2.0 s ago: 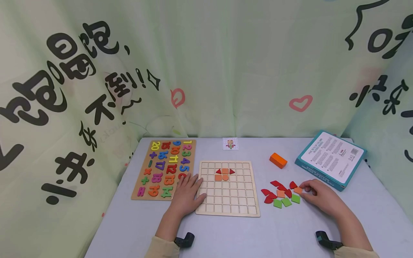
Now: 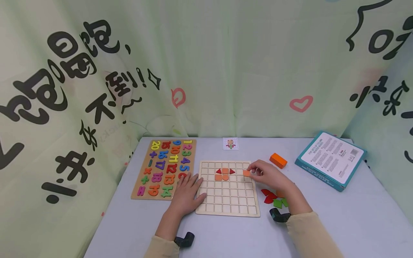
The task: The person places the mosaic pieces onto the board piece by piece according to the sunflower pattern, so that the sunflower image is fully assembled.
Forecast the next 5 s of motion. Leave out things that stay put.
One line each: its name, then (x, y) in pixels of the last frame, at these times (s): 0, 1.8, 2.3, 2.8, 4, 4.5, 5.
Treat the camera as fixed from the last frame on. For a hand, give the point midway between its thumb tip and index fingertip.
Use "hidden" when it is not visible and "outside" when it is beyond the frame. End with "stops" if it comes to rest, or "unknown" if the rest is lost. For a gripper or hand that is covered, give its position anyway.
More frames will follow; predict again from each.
orange square tile: (247, 173) (233, 177) stops
right hand: (253, 173) (239, 176) (241, 174) (262, 170) (287, 187) (287, 186) (285, 184)

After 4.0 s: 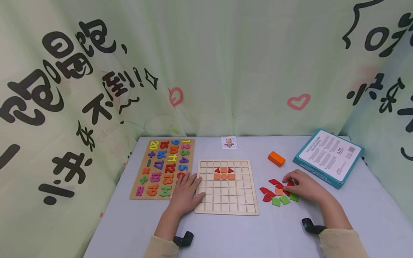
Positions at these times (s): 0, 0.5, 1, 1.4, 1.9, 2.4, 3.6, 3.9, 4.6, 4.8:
red triangle tile: (276, 183) (276, 183) (279, 182) (277, 181) (276, 179) (276, 179) (246, 175) (232, 175) (218, 181) (218, 183)
right hand: (285, 185) (285, 184) (284, 182) (278, 181) (278, 180) (279, 180) (251, 175) (238, 176) (224, 181) (224, 182)

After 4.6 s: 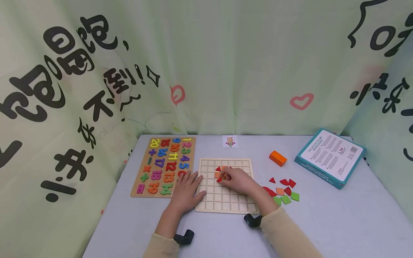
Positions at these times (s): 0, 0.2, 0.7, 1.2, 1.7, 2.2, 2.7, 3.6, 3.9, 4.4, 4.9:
orange square tile: (280, 191) (280, 191) (280, 191) (280, 191) (280, 191) (280, 191) (280, 191) (280, 189) (280, 187) (274, 181) (254, 178)
right hand: (225, 180) (225, 181) (224, 182) (225, 181) (245, 175) (278, 178) (284, 187) (283, 187) (283, 187) (278, 182) (260, 179)

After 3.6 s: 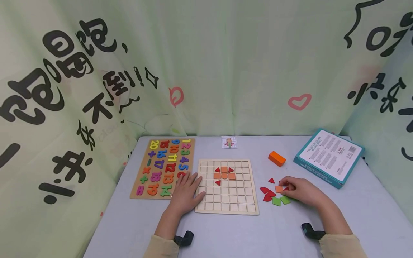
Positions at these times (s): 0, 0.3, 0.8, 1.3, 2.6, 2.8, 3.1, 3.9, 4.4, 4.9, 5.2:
orange square tile: (279, 189) (279, 188) (273, 181) (253, 179) (226, 182) stops
right hand: (282, 188) (282, 187) (277, 182) (259, 180) (231, 182) (231, 182) (230, 182) (242, 178) (269, 176) (274, 179) (274, 180)

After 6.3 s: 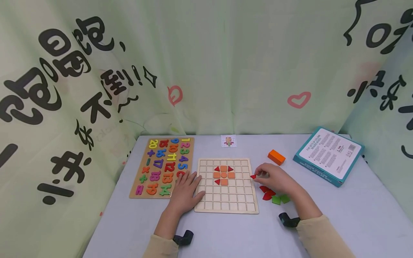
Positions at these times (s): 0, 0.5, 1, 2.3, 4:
red triangle tile: (253, 176) (239, 178) (232, 179) stops
right hand: (259, 177) (245, 179) (238, 181) stops

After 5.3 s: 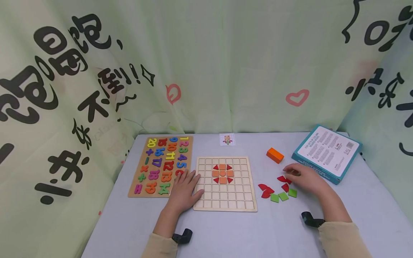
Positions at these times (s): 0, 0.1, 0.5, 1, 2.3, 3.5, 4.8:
green square tile: (292, 193) (292, 193) (292, 193) (292, 192) (282, 185) (228, 185) (224, 187)
right hand: (287, 173) (290, 174) (293, 182) (295, 190) (284, 185) (233, 185) (230, 188)

